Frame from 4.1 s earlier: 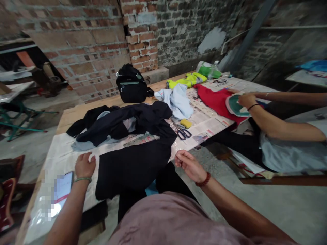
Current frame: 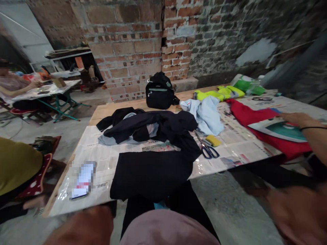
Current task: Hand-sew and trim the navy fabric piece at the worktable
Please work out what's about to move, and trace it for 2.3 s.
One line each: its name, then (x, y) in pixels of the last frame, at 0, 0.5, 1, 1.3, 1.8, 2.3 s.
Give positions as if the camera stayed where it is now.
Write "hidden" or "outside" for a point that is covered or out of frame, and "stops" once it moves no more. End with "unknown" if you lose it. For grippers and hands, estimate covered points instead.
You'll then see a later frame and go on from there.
sewing needle with thread: hidden hidden (188, 159) (168, 153) (169, 149) (169, 148)

